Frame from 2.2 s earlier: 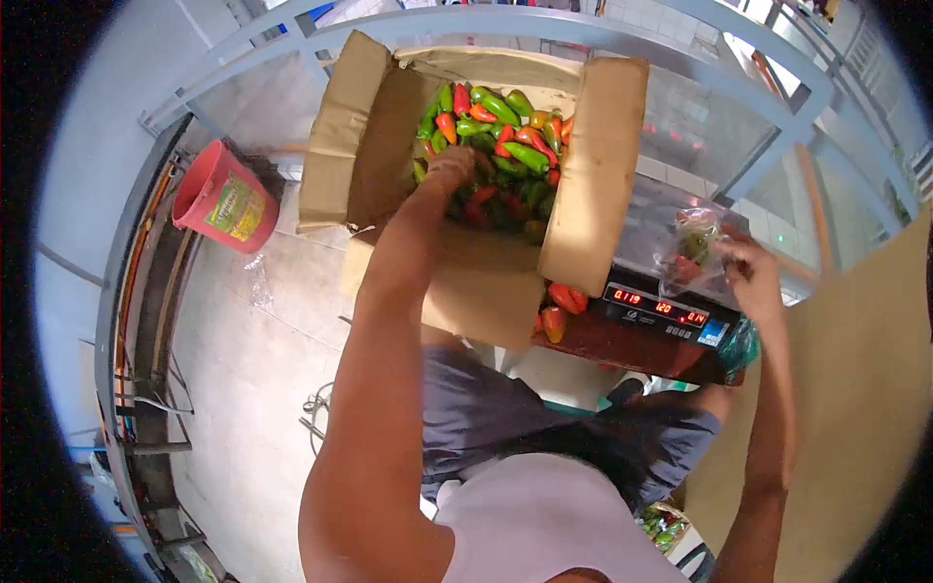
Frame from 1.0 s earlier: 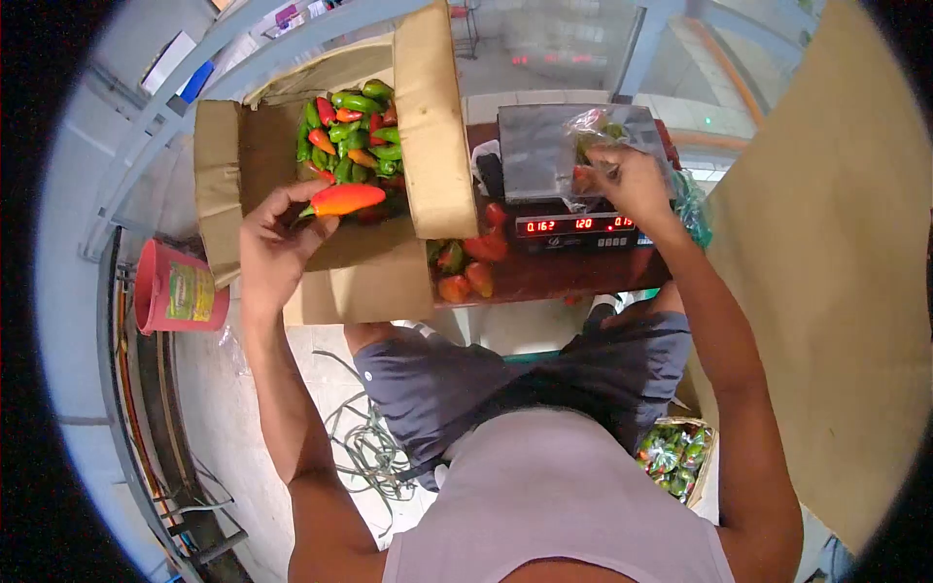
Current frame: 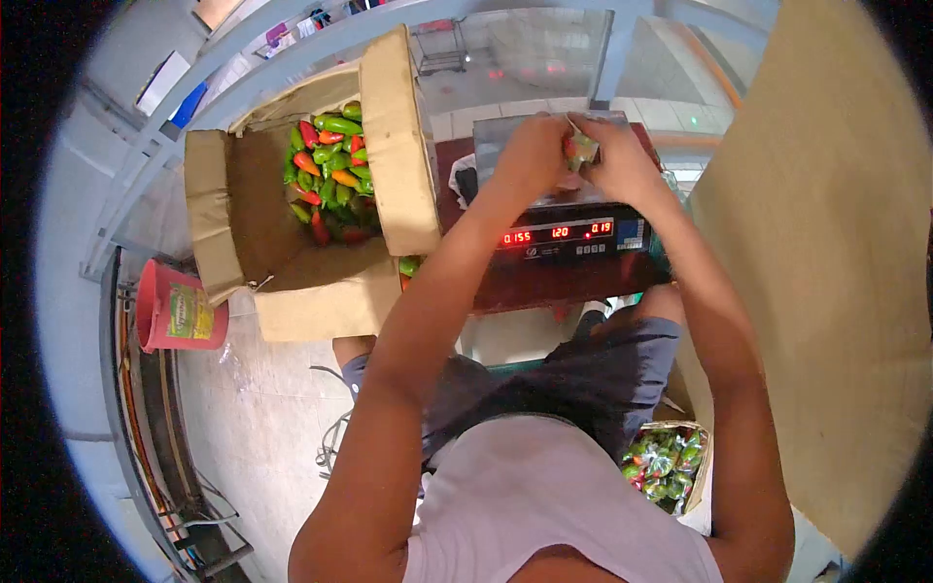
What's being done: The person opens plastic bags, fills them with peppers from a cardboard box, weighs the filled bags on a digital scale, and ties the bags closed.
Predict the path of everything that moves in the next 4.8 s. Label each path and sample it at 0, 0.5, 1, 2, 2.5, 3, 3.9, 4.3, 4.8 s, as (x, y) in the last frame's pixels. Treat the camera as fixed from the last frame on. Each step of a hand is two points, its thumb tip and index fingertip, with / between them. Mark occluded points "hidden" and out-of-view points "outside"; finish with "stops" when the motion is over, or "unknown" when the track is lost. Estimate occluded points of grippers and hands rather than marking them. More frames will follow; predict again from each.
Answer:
clear plastic bag of peppers: (579, 150) (554, 158) (563, 145) (545, 154) (545, 154) (572, 154) (570, 164) (571, 163) (567, 203)
slender red-orange pepper: (570, 149) (525, 162) (322, 210) hidden hidden hidden hidden hidden hidden
handful of red and green-orange peppers: hidden hidden hidden hidden (356, 209) (347, 257) (564, 178) (564, 178) (573, 249)
left hand: (566, 155)/(566, 139) (520, 176)/(519, 149) (314, 228)/(307, 207) (322, 180)/(319, 179) (345, 185)/(342, 193) (332, 227)/(380, 193) (554, 161)/(562, 134) (529, 164)/(534, 152) (555, 51)/(518, 54)
right hand: (589, 167)/(569, 121) (573, 178)/(564, 144) (554, 186)/(561, 177) (532, 243)/(535, 223) (366, 298)/(343, 230) (621, 206)/(618, 172) (616, 177)/(604, 132) (614, 174)/(604, 157) (715, 103)/(711, 94)

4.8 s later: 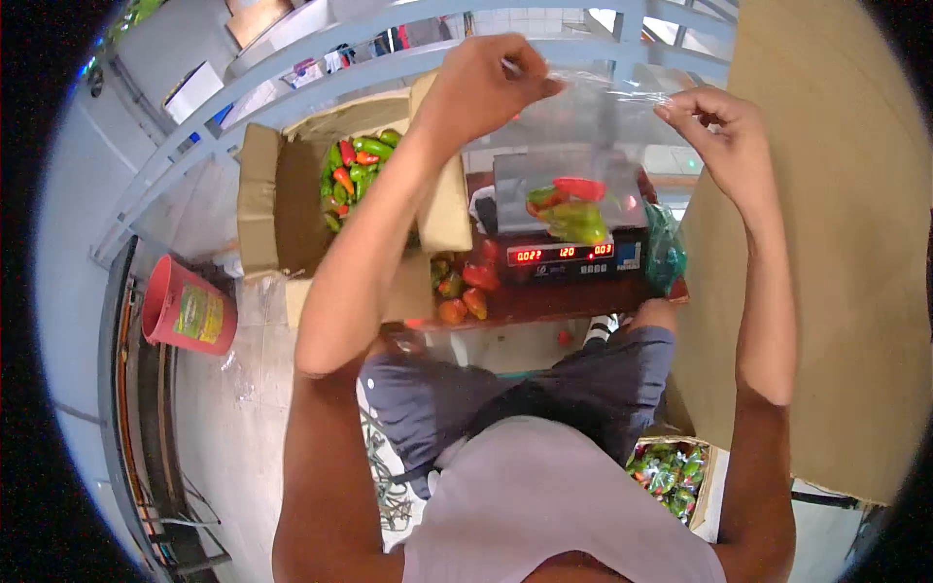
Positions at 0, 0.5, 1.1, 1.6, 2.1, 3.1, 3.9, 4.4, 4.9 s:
clear plastic bag of peppers: (573, 197) (539, 444) (583, 375) (614, 419) (526, 282) (550, 386) (529, 291) (556, 347) (618, 345)
left hand: (565, 86)/(542, 87) (612, 278)/(578, 278) (527, 412)/(518, 397) (519, 354)/(521, 345) (533, 370)/(540, 369) (525, 343)/(535, 335) (551, 321)/(546, 305) (555, 336)/(540, 305) (592, 333)/(595, 319)
right hand: (669, 114)/(668, 110) (552, 480)/(510, 464) (586, 399)/(578, 388) (615, 380)/(611, 367) (558, 305)/(562, 306) (542, 362)/(520, 319) (553, 302)/(546, 294) (564, 334)/(566, 331) (640, 368)/(644, 311)

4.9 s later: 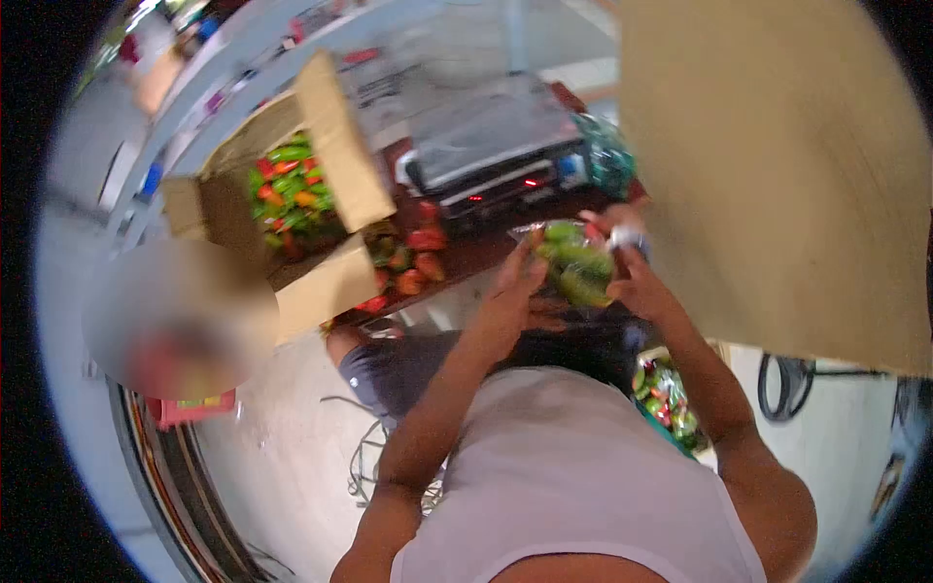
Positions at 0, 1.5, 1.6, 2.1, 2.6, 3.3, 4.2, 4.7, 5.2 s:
left hand: (536, 257)/(541, 242) (286, 234)/(282, 218) (296, 233)/(295, 219) (295, 237)/(299, 227) (321, 179)/(317, 172) (318, 210)/(320, 192) (363, 213)/(359, 191) (385, 231)/(373, 193) (351, 162)/(340, 157)
right hand: (604, 280)/(592, 218) (580, 258)/(575, 243) (574, 250)/(571, 241) (579, 236)/(576, 233) (579, 233)/(578, 229) (589, 160)/(591, 150) (593, 188)/(595, 176) (591, 234)/(591, 219) (594, 255)/(593, 243)

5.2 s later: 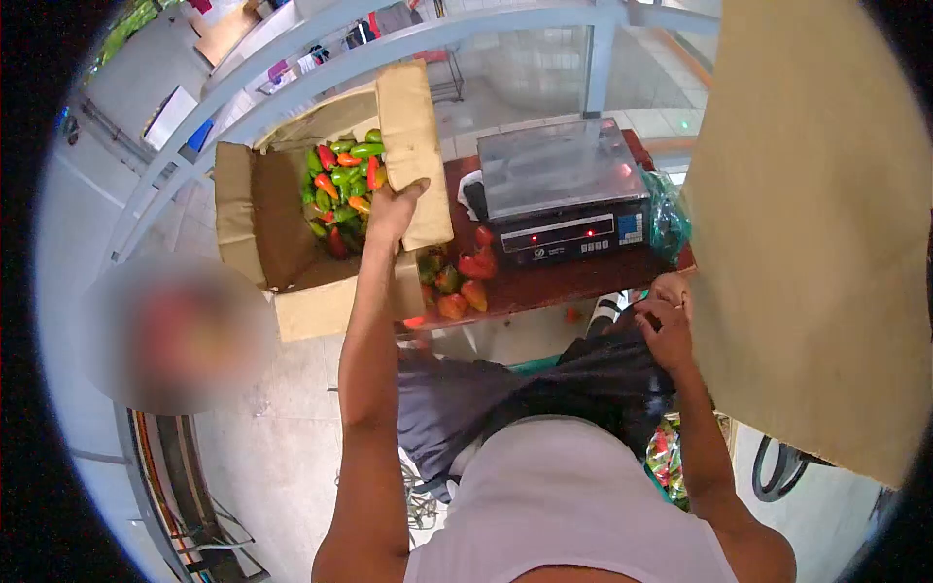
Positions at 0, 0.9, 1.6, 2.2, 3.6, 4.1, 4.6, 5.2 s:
green plastic bag: (666, 217) (666, 217) (666, 217) (666, 217) (536, 307) (531, 337) (531, 348) (580, 313)
left hand: (423, 180)/(410, 170) (404, 190)/(399, 184) (421, 352)/(423, 338) (425, 380)/(428, 370) (510, 371)/(503, 350) (503, 361)/(505, 360) (476, 367)/(465, 344) (347, 369)/(326, 343)
right hand: (640, 320)/(641, 308) (641, 315)/(642, 308) (647, 416)/(675, 379) (652, 477)/(674, 454) (542, 398)/(528, 386) (562, 359)/(559, 337) (564, 383)/(541, 336) (603, 299)/(588, 291)

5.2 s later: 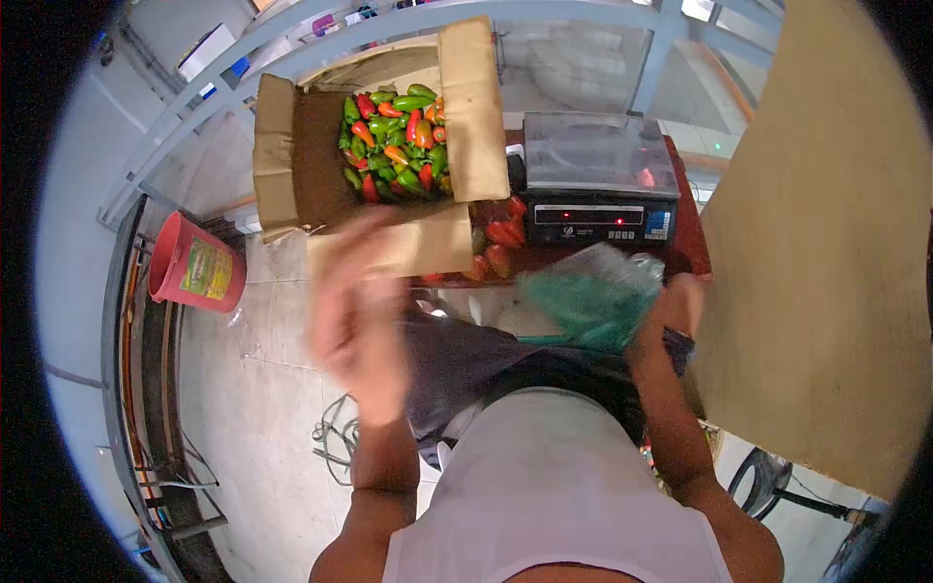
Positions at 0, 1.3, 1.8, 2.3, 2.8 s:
green plastic bag: (595, 299) (609, 348) (635, 335) (537, 302) (500, 208)
left hand: (395, 273)/(381, 239) (610, 347)/(623, 326) (611, 343)/(622, 315) (516, 317)/(512, 297) (518, 244)/(514, 214)
right hand: (629, 279)/(616, 269) (614, 329)/(603, 311) (627, 325)/(615, 308) (521, 373)/(536, 289) (645, 334)/(660, 308)

